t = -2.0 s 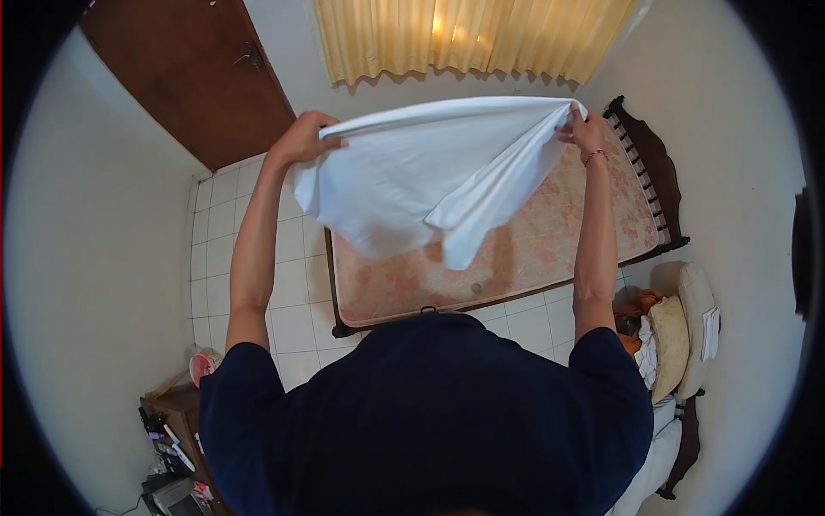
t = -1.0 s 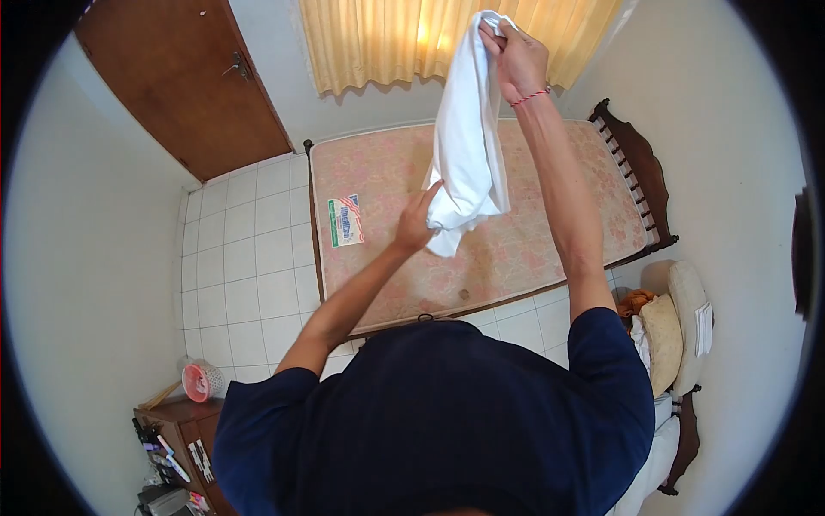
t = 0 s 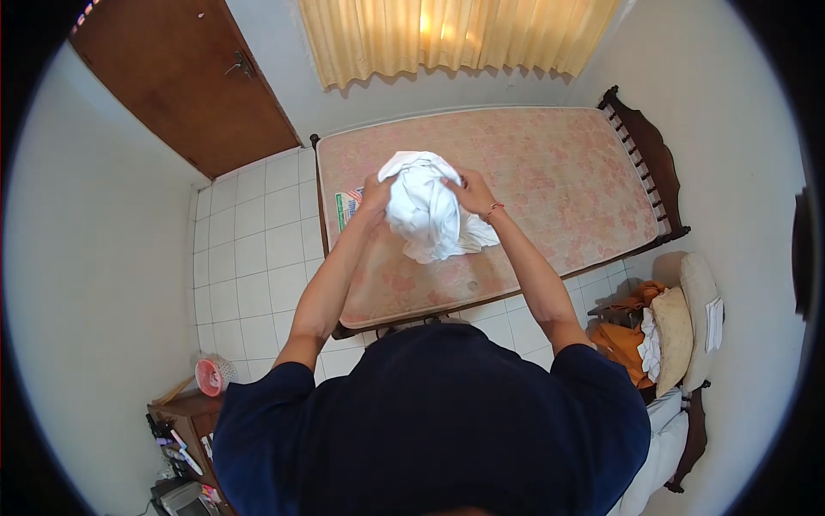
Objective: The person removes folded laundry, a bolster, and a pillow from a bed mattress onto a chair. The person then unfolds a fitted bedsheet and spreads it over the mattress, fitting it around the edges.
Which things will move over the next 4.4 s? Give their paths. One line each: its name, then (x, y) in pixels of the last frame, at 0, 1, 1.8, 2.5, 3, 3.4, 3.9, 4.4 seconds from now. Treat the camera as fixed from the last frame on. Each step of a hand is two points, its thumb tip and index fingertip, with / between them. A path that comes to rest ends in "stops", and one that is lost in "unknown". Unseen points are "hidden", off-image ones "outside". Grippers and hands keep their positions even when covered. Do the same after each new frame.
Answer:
white fitted bedsheet: (428, 204) (433, 204) (411, 205) (456, 224) (532, 207) (544, 220) (574, 193) (550, 166)
left hand: (399, 173)/(405, 172) (437, 172)/(427, 133) (402, 178)/(411, 172) (473, 185)/(472, 176) (392, 191)/(386, 188) (436, 149)/(441, 142) (577, 119)/(576, 107) (458, 174)/(455, 171)
right hand: (442, 181)/(444, 177) (429, 158)/(423, 140) (458, 187)/(461, 177) (497, 162)/(501, 159) (673, 173)/(674, 167) (655, 159)/(651, 154) (589, 128)/(582, 113) (667, 94)/(662, 88)

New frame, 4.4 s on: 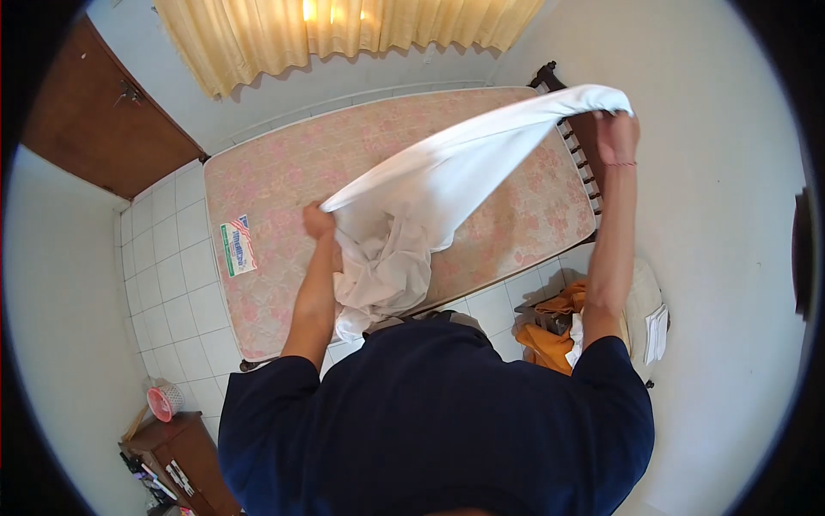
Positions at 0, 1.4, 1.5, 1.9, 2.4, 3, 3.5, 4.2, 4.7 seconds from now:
white fitted bedsheet: (419, 206) (407, 211) (410, 214) (428, 200) (424, 128) (424, 154) (414, 201) (360, 220) (360, 220)
left hand: (324, 207)/(322, 202) (474, 152)/(471, 145) (462, 169)/(457, 161) (316, 234)/(312, 234) (274, 39)/(282, 29) (297, 259)/(292, 245) (374, 318)/(368, 319) (359, 428)/(362, 426) (294, 468)/(297, 463)
right hand: (613, 98)/(606, 88) (455, 203)/(448, 176) (469, 179)/(462, 173) (550, 116)/(548, 116) (598, 41)/(589, 32) (585, 168)/(583, 158) (539, 253)/(543, 253) (385, 334)/(387, 327) (289, 389)/(291, 383)

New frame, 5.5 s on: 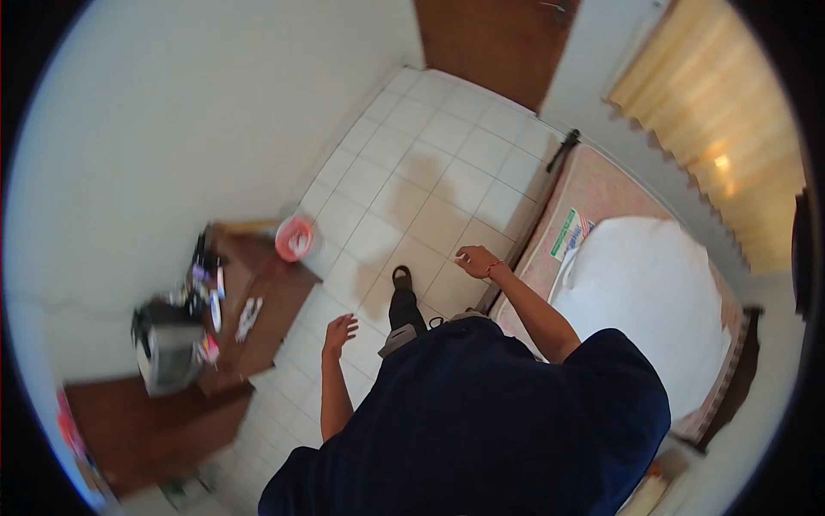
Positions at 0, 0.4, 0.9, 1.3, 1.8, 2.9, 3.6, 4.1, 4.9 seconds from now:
white fitted bedsheet: (644, 297) (644, 297) (644, 297) (644, 297) (644, 297) (644, 297) (644, 297) (605, 293) (671, 273)
pink floral mattress: (586, 206) (586, 206) (586, 206) (586, 206) (583, 219) (583, 207) (573, 174) (559, 320) (559, 320)
left hand: (353, 314)/(355, 314) (335, 202)/(337, 206) (512, 140)/(514, 139) (593, 163)/(601, 164) (591, 170)/(599, 172) (617, 165)/(605, 156) (590, 136)/(579, 129) (583, 176)/(581, 175) (680, 161)/(682, 173)
right hand: (455, 259)/(458, 256) (467, 258)/(473, 260) (536, 259)/(557, 264) (584, 252)/(602, 265) (542, 281)/(546, 301) (536, 345)/(511, 351) (495, 318)/(471, 321) (515, 297)/(501, 297) (647, 325)/(644, 334)

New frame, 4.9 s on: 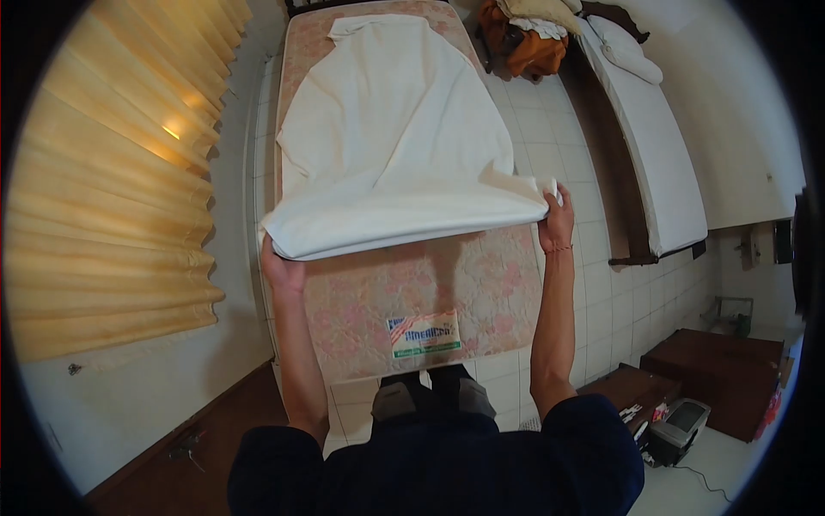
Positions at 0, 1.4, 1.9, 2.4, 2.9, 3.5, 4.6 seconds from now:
white fitted bedsheet: (400, 148) (403, 212) (406, 225) (412, 232) (440, 248) (474, 277) (491, 296)
left hand: (269, 230)/(281, 215) (447, 316)/(439, 312) (452, 296)/(453, 300) (457, 323)/(459, 322) (482, 344)/(483, 343) (506, 361)/(505, 358) (522, 362)/(521, 357)
right hand: (549, 192)/(548, 186) (488, 312)/(486, 307) (479, 285)/(473, 285) (495, 283)/(490, 284) (500, 279)/(492, 278) (548, 314)/(546, 315) (551, 318)/(547, 319)

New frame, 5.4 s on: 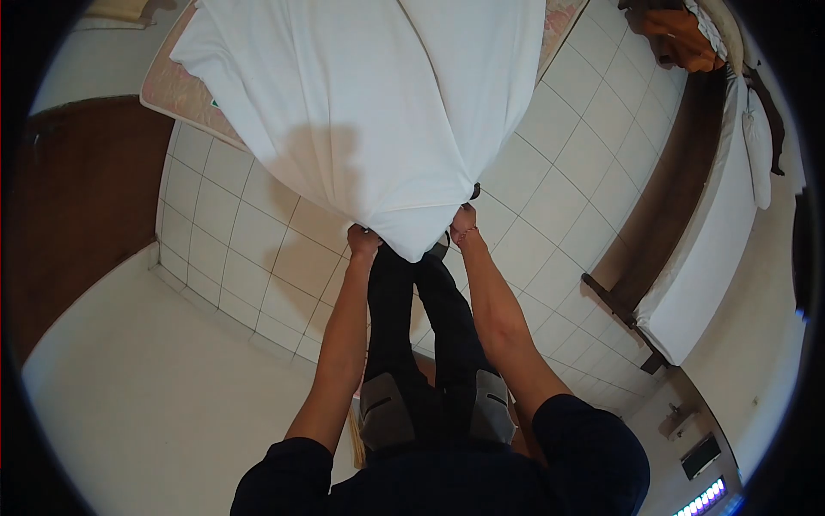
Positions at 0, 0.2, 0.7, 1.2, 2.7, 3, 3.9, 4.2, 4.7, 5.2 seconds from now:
white fitted bedsheet: (380, 97) (378, 93) (361, 73) (271, 55) (218, 34) (221, 44) (202, 34) (196, 27) (191, 44) (198, 54)
left hand: (378, 220)/(376, 221) (374, 233)/(375, 231) (278, 202)/(292, 187) (193, 136)/(192, 119) (161, 95)/(175, 83) (154, 74)/(164, 61) (161, 71)/(168, 65) (140, 77)/(151, 66) (140, 97)/(146, 90) (142, 90)/(147, 97)
right hand: (449, 199)/(446, 195) (449, 203)/(445, 202) (465, 233)/(467, 242) (244, 190)/(247, 139) (204, 120)/(197, 88) (206, 120)/(200, 86) (164, 92)/(175, 71) (166, 90)/(171, 67) (159, 104)/(163, 83) (162, 123)/(161, 97)

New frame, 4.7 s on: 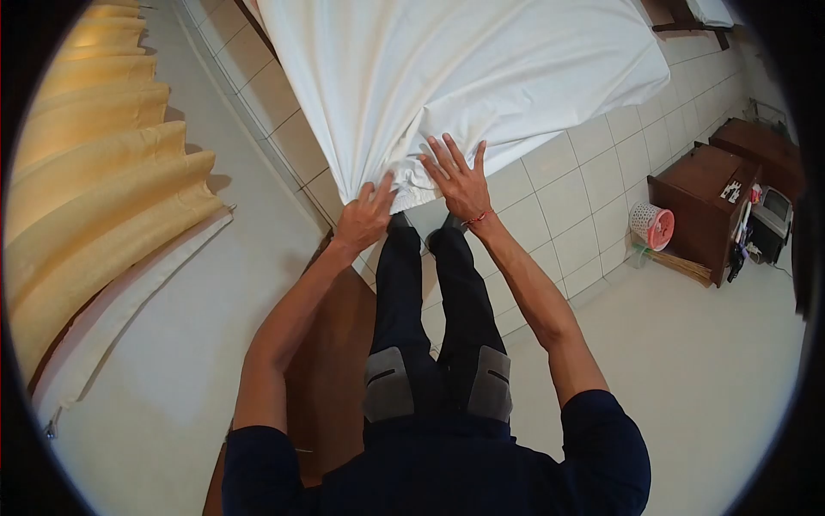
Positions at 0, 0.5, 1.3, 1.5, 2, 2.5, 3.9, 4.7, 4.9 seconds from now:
white fitted bedsheet: (438, 77) (436, 91) (436, 91) (432, 87) (438, 63) outside stops
left hand: (388, 213)/(398, 191) (363, 217)/(395, 205) (384, 222)/(392, 211) (383, 226)/(394, 215) (381, 220)/(386, 206) (346, 267)/(344, 255) (108, 29)/(121, 49) unknown
right hand: (448, 174)/(428, 154) (445, 201)/(420, 180) (433, 191)/(426, 184) (441, 188)/(434, 181) (450, 182)/(447, 189) (481, 228)/(486, 227) outside unknown

